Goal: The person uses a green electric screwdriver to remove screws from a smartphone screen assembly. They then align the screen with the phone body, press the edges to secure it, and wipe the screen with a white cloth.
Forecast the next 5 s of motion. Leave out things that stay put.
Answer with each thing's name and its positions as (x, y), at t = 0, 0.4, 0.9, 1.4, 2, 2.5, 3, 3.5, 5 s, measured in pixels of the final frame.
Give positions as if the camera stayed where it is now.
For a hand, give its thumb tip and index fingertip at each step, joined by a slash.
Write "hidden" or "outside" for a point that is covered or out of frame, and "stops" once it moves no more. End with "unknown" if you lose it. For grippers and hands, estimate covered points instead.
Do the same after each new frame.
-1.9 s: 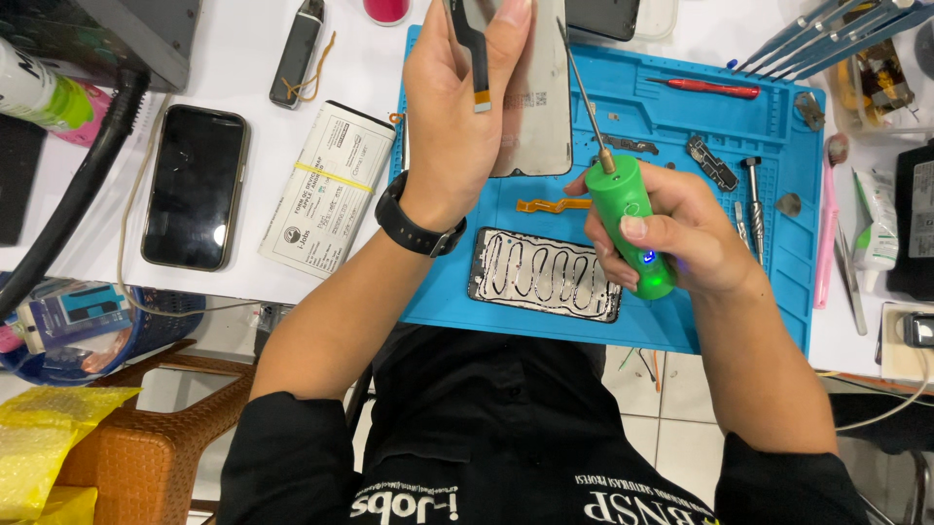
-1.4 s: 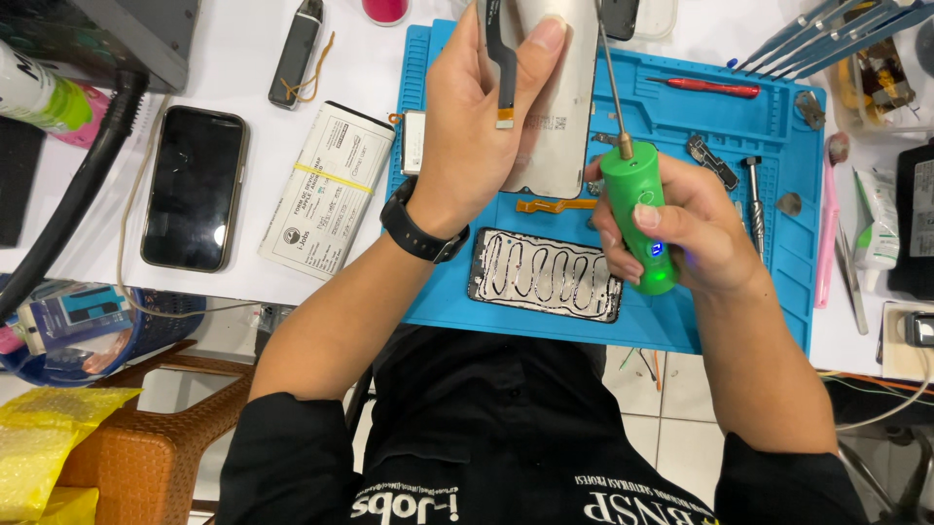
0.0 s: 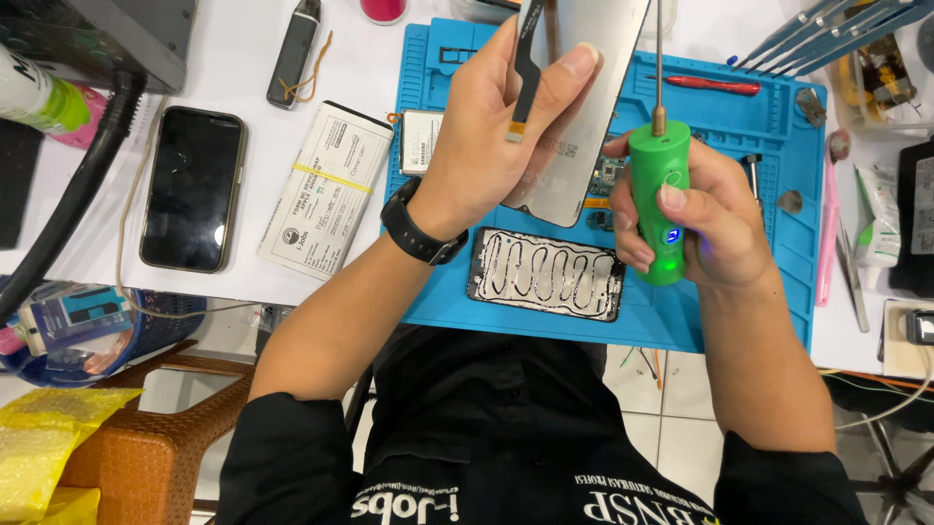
smartphone screen assembly with flex cable: (574, 99) (581, 96) (614, 87) (589, 63) (586, 65) (578, 72) (566, 77) (568, 81) (571, 84)
green electric screwdriver: (660, 200) (666, 197) (677, 188) (680, 191) (676, 193) (684, 190) (818, 123) (840, 179) (794, 182)
black and silver precision screwdriver: (753, 178) (753, 178) (753, 178) (753, 178) (753, 178) (753, 178) (753, 178) (753, 178) (778, 200)
left hand: (583, 59)/(583, 53) (591, 66)/(587, 44) (615, 93)/(605, 49) (596, 80)/outside (596, 78)/outside (590, 67)/outside (581, 55)/(563, 27) (586, 56)/(571, 27) (586, 58)/(567, 45)
right hand: (662, 193)/(612, 153) (671, 190)/(620, 147) (678, 174)/(638, 136) (686, 182)/(631, 137) (680, 184)/(625, 139) (681, 179)/(638, 133) (764, 148)/(803, 106) (799, 207)/(839, 166) (754, 206)/(796, 186)

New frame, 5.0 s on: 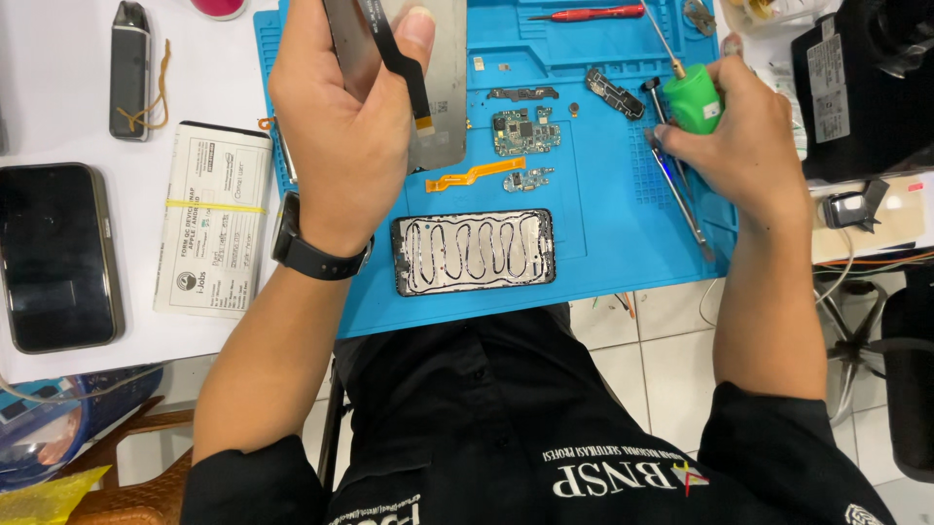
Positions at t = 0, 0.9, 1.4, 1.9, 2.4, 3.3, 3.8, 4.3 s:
smartphone screen assembly with flex cable: (406, 51) (406, 55) (412, 56) (435, 61) (447, 51) (493, 116) (371, 14) (357, 16)
green electric screwdriver: (693, 99) (683, 147) (704, 66) (720, 47) (620, 5) (604, 44) (527, 96) (485, 156)
flat silver pry tool: (680, 200) (677, 202) (677, 125) (666, 118) stops
black and silver precision screwdriver: (665, 128) (685, 106) stops
left hand: (411, 18)/(388, 7) (415, 20)/(388, 12) (416, 24)/(395, 30) (439, 45)/outside (413, 48)/(431, 18) (511, 84)/(539, 92) (426, 25)/outside (404, 16)/outside
right hand: (661, 132)/(696, 103) (667, 181)/(691, 143) (680, 103)/(714, 70) (656, 51)/(686, 46) outside (534, 51)/(565, 16) (492, 126)/(504, 30) (459, 180)/(453, 79)

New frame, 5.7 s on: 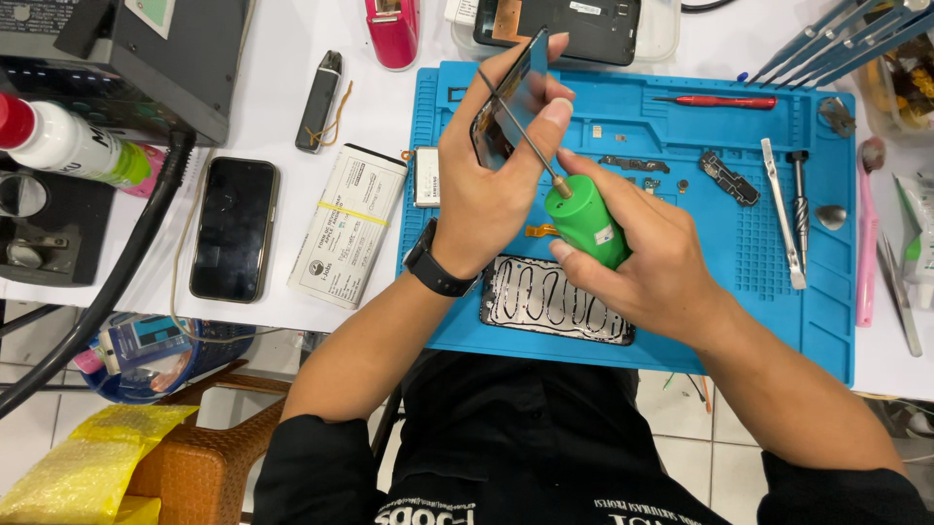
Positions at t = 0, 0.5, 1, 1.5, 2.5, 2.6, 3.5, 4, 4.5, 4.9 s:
smartphone screen assembly with flex cable: (511, 99) (507, 102) (514, 105) (511, 98) (511, 109) (513, 109) (511, 109) (496, 95) (508, 101) (471, 99)
green electric screwdriver: (587, 222) (584, 222) (600, 208) (602, 225) (637, 210) (638, 208) (634, 213) (625, 235) (651, 197) (637, 223)
left hand: (560, 104)/(555, 45) (556, 104)/(552, 41) (557, 109)/(554, 50) (540, 96)/(540, 38) (518, 70)/(522, 19) (515, 70)/(523, 21) (515, 70)/(520, 19) (492, 72)/(500, 11) (513, 79)/(528, 26) (458, 53)/outside
right hand: (557, 246)/(568, 160) (555, 246)/(564, 162) (572, 233)/(579, 151) (566, 253)/(576, 164) (603, 240)/(604, 155) (605, 238)/(608, 152) (602, 243)/(604, 163) (595, 269)/(586, 193) (613, 220)/(623, 143) (604, 216)/(578, 162)

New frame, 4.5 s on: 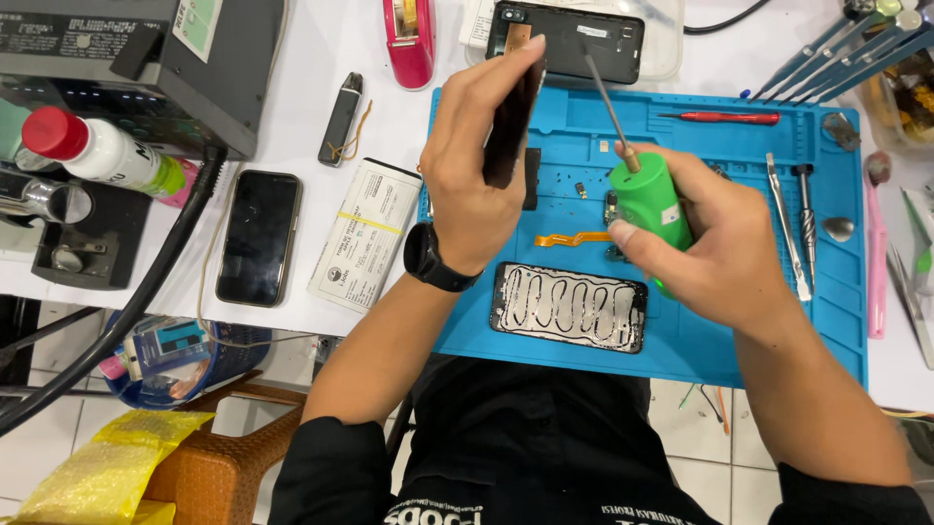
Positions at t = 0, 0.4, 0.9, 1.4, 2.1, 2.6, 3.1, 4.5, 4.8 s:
smartphone screen assembly with flex cable: (514, 117) (481, 116) (611, 110) (613, 167) (475, 92) (474, 89) (478, 91) (490, 97) (494, 100)
green electric screwdriver: (651, 206) (638, 229) (717, 171) (694, 186) (618, 210) (619, 209) stops
left hand: (519, 97)/(531, 50) (468, 74)/(466, 24) (538, 101)/(563, 67) (610, 201)/(620, 144) (464, 70)/(470, 49) (461, 73)/(472, 44) (467, 75)/(472, 42) (502, 78)/(481, 37) (505, 82)/(497, 59)
right hand: (615, 227)/(624, 155) (605, 222)/(581, 173) (713, 141)/(680, 96) (665, 165)/(658, 113) (588, 231)/(582, 165) stops

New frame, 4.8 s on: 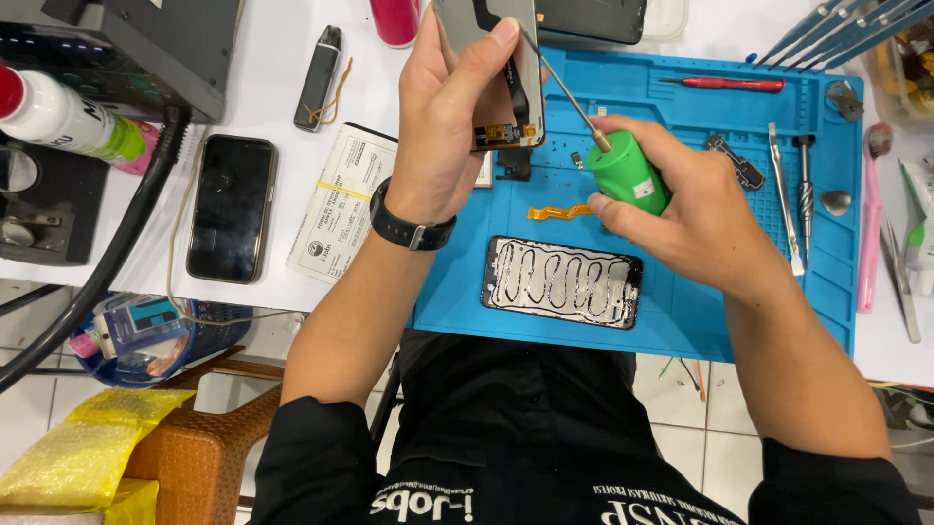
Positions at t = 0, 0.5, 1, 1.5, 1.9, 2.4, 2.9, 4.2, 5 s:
smartphone screen assembly with flex cable: (493, 54) (501, 58) (510, 63) (515, 67) (519, 69) (505, 6) (521, 23) (552, 48) (566, 56)
green electric screwdriver: (626, 174) (631, 170) (635, 169) (638, 167) (640, 165) (638, 170) (644, 172) (666, 156) (684, 149)
left hand: (507, 33)/(498, 6) (517, 45)/(509, 4) (526, 50)/outside (529, 56)/(527, 12) (532, 59)/(531, 14) (526, 46)/outside (538, 56)/(531, 1) (557, 73)/(557, 11) (570, 84)/(575, 30)
right hand: (591, 202)/(591, 131) (594, 199)/(596, 125) (598, 197)/(602, 122) (602, 195)/(607, 119) (603, 191)/(611, 115) (601, 197)/(602, 117) (606, 200)/(613, 121) (622, 179)/(631, 97) (640, 167)/(651, 84)

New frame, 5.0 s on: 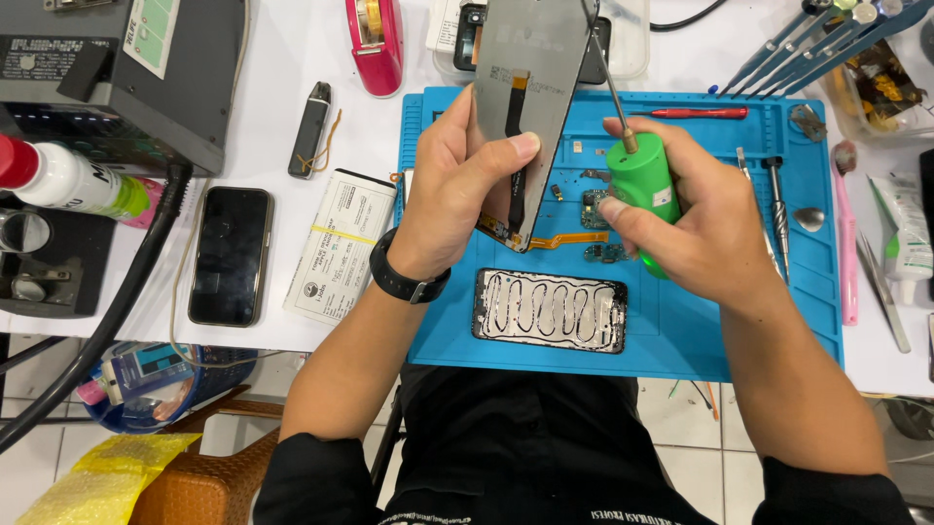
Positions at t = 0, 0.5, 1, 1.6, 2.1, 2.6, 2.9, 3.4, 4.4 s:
smartphone screen assembly with flex cable: (525, 111) (530, 114) (524, 111) (530, 112) (505, 106) (509, 125) (516, 118) stops
green electric screwdriver: (644, 185) (648, 184) (653, 187) (651, 185) (633, 195) (612, 205) (616, 207) (623, 200) (622, 201)
left hand: (528, 136)/(533, 86) (532, 143)/(533, 86) (524, 135)/(523, 89) (531, 139)/(530, 88) (530, 132)/(511, 108) (523, 130)/(516, 114) (526, 134)/(522, 113) (533, 138)/(525, 107) (527, 138)/(517, 112)
right hand: (605, 203)/(609, 128) (611, 201)/(620, 127) (613, 200)/(623, 126) (612, 197)/(620, 123) (594, 215)/(602, 140) (576, 226)/(574, 155) (578, 229)/(574, 155) (588, 217)/(589, 143) (583, 222)/(587, 148)

